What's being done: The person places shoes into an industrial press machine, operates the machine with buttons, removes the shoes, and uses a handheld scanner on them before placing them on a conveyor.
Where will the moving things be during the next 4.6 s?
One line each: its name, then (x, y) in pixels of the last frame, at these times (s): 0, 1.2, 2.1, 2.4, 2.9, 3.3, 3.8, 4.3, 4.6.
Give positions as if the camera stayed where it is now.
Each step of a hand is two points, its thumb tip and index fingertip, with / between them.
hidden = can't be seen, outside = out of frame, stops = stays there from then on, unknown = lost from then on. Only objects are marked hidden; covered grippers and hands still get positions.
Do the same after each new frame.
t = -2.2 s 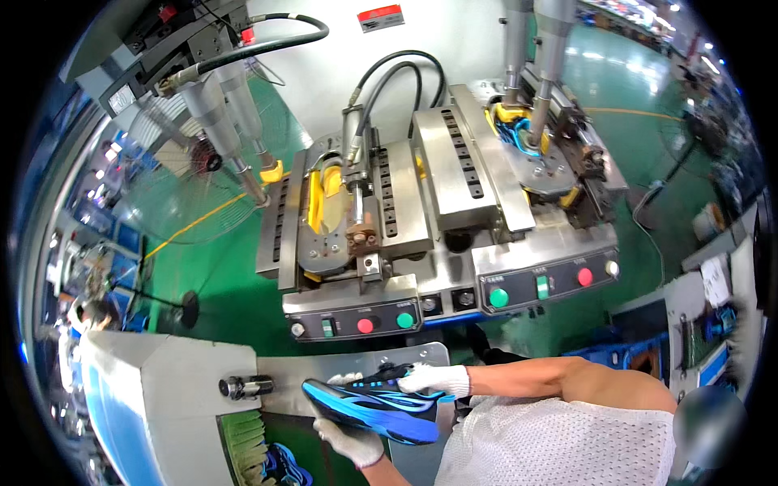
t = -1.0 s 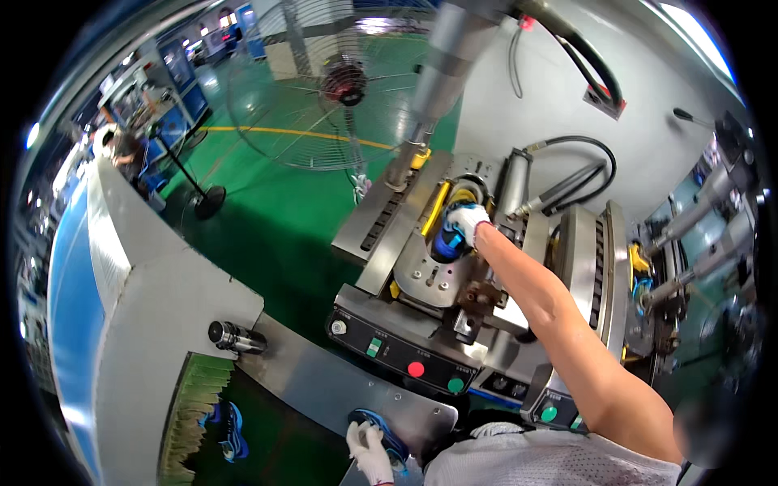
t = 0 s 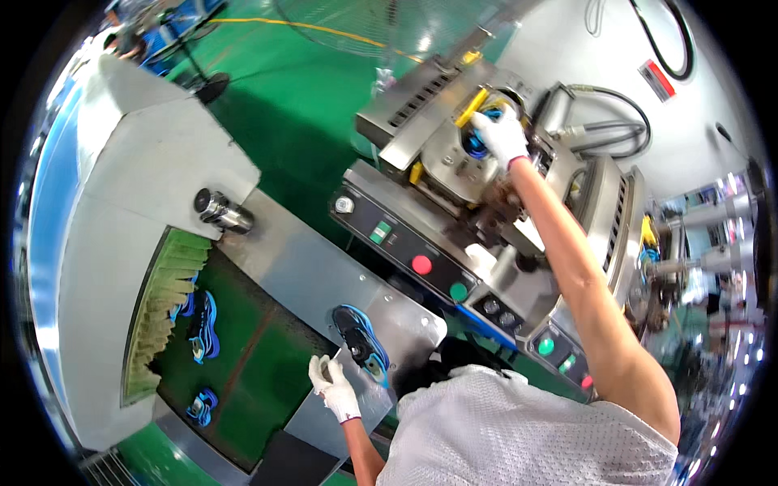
black and blue sneaker: (484, 131) (520, 116) (520, 116) (520, 116) (520, 116) (520, 116) (520, 116) (520, 116) hidden
black and blue sneaker: (202, 406) (202, 406) (259, 402) (360, 388) (573, 387) (560, 370) (508, 373) (517, 367) (521, 366)
left hand: (330, 363)/(315, 358) (372, 367)/(351, 354) (242, 408)/(238, 403) (367, 405)/(363, 395) (561, 366)/(561, 332) (547, 362)/(541, 331) (496, 363)/(492, 342) (510, 360)/(500, 336) (508, 361)/(509, 337)
right hand: (481, 113)/(500, 109) (497, 390)/(496, 381) (376, 424)/(377, 395) (375, 408)/(376, 383) (563, 411)/(553, 383) (550, 401)/(548, 369) (504, 404)/(493, 387) (507, 399)/(506, 374) (509, 399)/(501, 382)

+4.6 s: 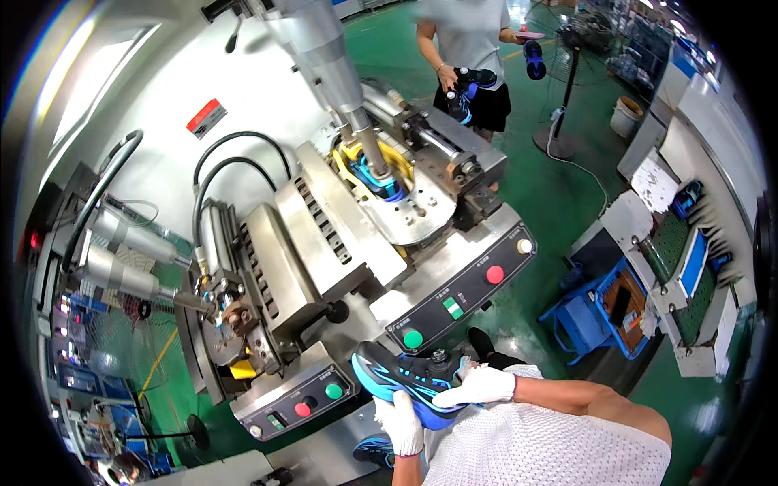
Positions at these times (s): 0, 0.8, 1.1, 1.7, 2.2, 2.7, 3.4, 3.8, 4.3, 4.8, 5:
black and blue sneaker: (410, 383) (400, 388) (440, 358) (460, 362) (465, 345) (480, 385) (494, 394) (507, 396) (548, 397) (616, 436) (621, 453)
left hand: (399, 393)/(386, 377) (366, 381)/(391, 357) (485, 383)/(408, 319) (490, 335)/(493, 321) (596, 362)/(587, 372) (553, 355)/(551, 366) (488, 345)/(514, 361) (509, 349)/(525, 366) (561, 352)/(565, 365) (643, 407)/(634, 413) (650, 434)/(638, 434)
right hand: (435, 407)/(455, 373) (448, 354)/(433, 326) (664, 355)/(653, 352) unknown

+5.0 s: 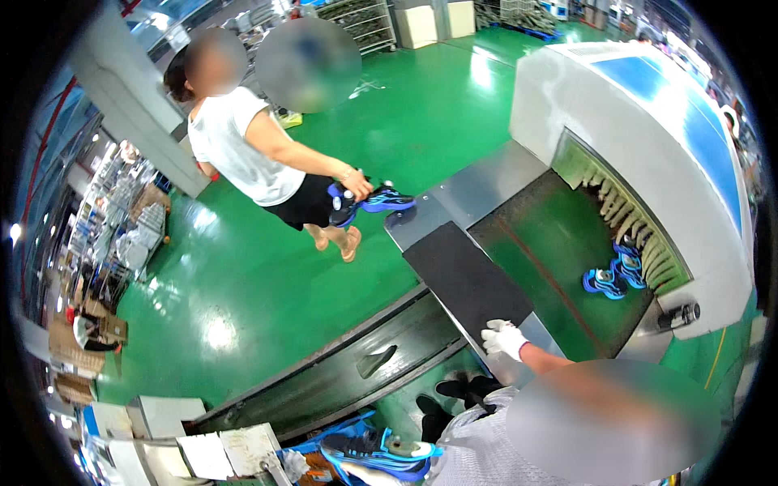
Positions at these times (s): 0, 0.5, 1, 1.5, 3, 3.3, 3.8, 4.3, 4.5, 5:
black and blue sneaker: (379, 457) (390, 415) (369, 408) (428, 400) (477, 379) (500, 388) (554, 410) (573, 421) (563, 426) (565, 439)
left hand: (337, 463)/(339, 436) (348, 408)/(367, 384) (356, 396)/(375, 375) (389, 379)/(407, 356) (394, 371)/(395, 366) (480, 325)/(477, 293) (701, 107)/(677, 55) (709, 117)/(687, 73) (604, 257)/(606, 241) (602, 334)/(609, 327)
right hand: (482, 334)/(486, 326) (476, 314)/(483, 300) (474, 353)/(472, 351) (535, 298)/(539, 288) (476, 396)/(474, 391) (495, 402)/(495, 390) (545, 430)/(547, 408) (564, 434)/(561, 422) (555, 435)/(552, 429) (555, 440)/(550, 436)

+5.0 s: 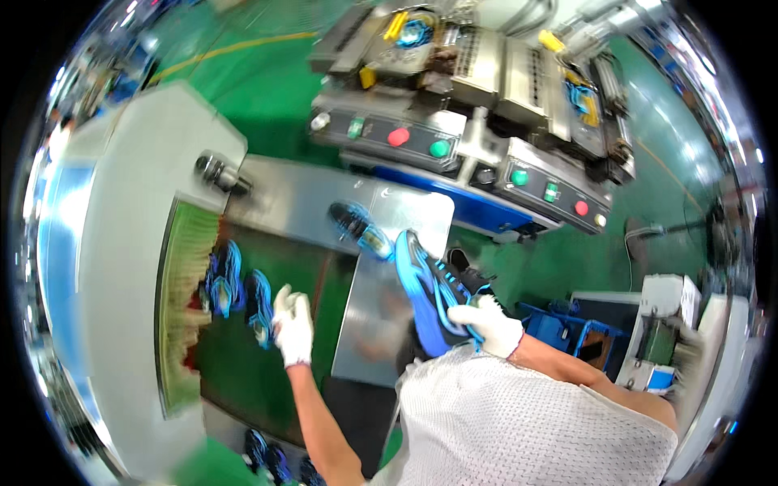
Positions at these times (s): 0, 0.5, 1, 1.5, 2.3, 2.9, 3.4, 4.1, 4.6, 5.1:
black and blue sneaker: (580, 97) (580, 97) (559, 96) (561, 109) (358, 277) (372, 278) (379, 278) (377, 232) stops
black and blue sneaker: (440, 292) (587, 171) (623, 231) (640, 92) (568, 85) hidden hidden hidden (587, 66) (587, 66)
black and blue sneaker: (259, 307) (259, 307) (259, 307) (259, 307) (259, 307) (259, 307) (259, 307) (263, 310) (344, 248) (529, 115)
left hand: (303, 303)/(290, 291) (499, 152)/(491, 131) (563, 109)/(545, 85) (545, 125)/(533, 107) (388, 285)/(359, 293) (370, 285)/(353, 280) (388, 299)/(389, 298) (270, 303)/(249, 304) (338, 260)/(315, 241) (411, 38)/(390, 19)
right hand: (451, 318)/(445, 308) (559, 225)/(547, 215) (600, 280)/(610, 270) (607, 134)/(607, 141) (564, 95)/(574, 87) (503, 204)/(503, 168) (379, 306)/(389, 276) (394, 252)/(383, 232) (388, 213)/(372, 220) (563, 125)/(524, 122)

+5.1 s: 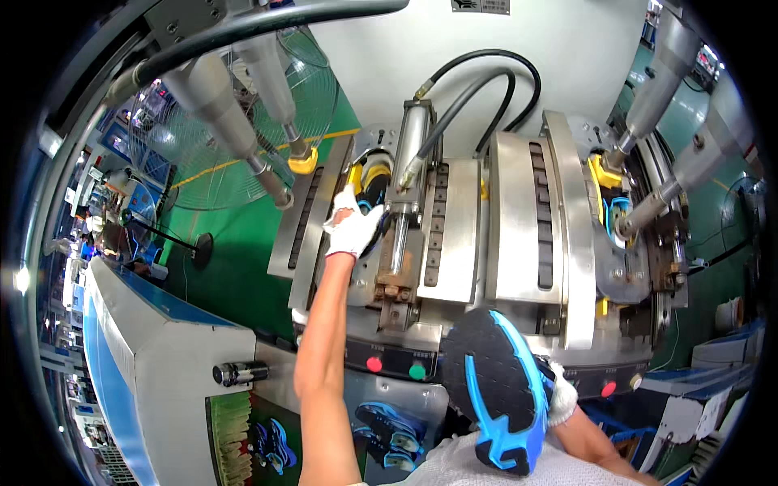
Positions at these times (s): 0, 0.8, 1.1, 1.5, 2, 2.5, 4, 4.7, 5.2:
black and blue sneaker: (371, 204) (312, 411) (350, 464) (385, 463) (381, 465) (392, 456) (673, 471) hidden hidden
black and blue sneaker: (498, 389) (349, 237) (410, 184) (395, 203) (363, 203) stops
left hand: (381, 211)/(353, 187) (316, 422)/(288, 411) (354, 472)/(332, 473) (398, 473)/(378, 484) (396, 467)/(380, 472) (415, 469)/(390, 472) (659, 484)/(680, 456) (438, 456)/(434, 448) (272, 438)/(259, 435)
right hand: (547, 382)/(508, 358) (357, 220)/(365, 214) (394, 182)/(399, 179) (381, 193)/(390, 182) (358, 258)/(363, 219) (425, 376)/(416, 346) unknown

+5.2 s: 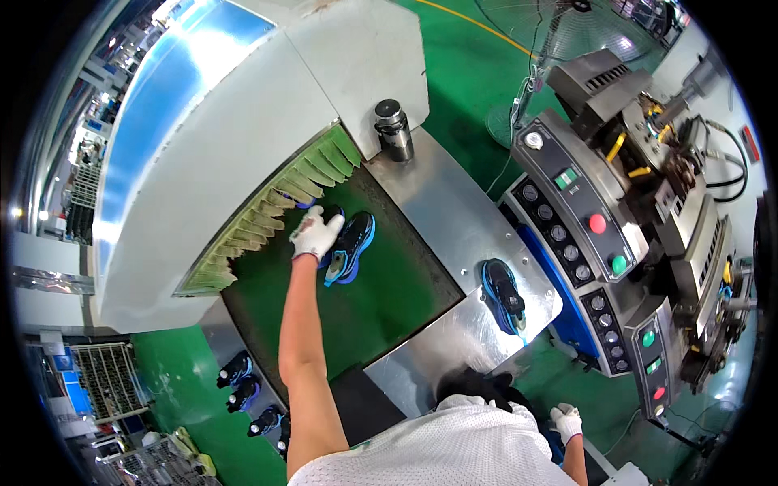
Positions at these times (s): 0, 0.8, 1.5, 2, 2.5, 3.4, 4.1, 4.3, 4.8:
black and blue sneaker: (722, 284) (722, 284) (689, 277) (703, 317) (484, 350) (489, 317) stops
black and blue sneaker: (350, 248) (565, 357) (643, 413) (704, 354) (690, 284) (711, 290) stops
black and purple sneaker: (326, 227) (326, 227) (326, 227) (326, 227) (326, 227) (331, 233) (411, 309) (476, 320) (670, 310)
left hand: (339, 225)/(318, 214) (586, 346)/(602, 309) (681, 288)/(680, 262) (683, 307)/(687, 286) (453, 369)/(435, 350) (349, 235)/(335, 224) (404, 309)/(389, 297) (492, 315)/(487, 294) (580, 270)/(579, 249)
right hand: (554, 409)/(561, 404) (612, 366)/(586, 356) (627, 439)/(636, 422) (689, 364)/(684, 361) (681, 275)/(679, 282) (609, 359)/(636, 338) (533, 363)/(543, 347) (546, 338)/(519, 336) (677, 345)/(671, 301)

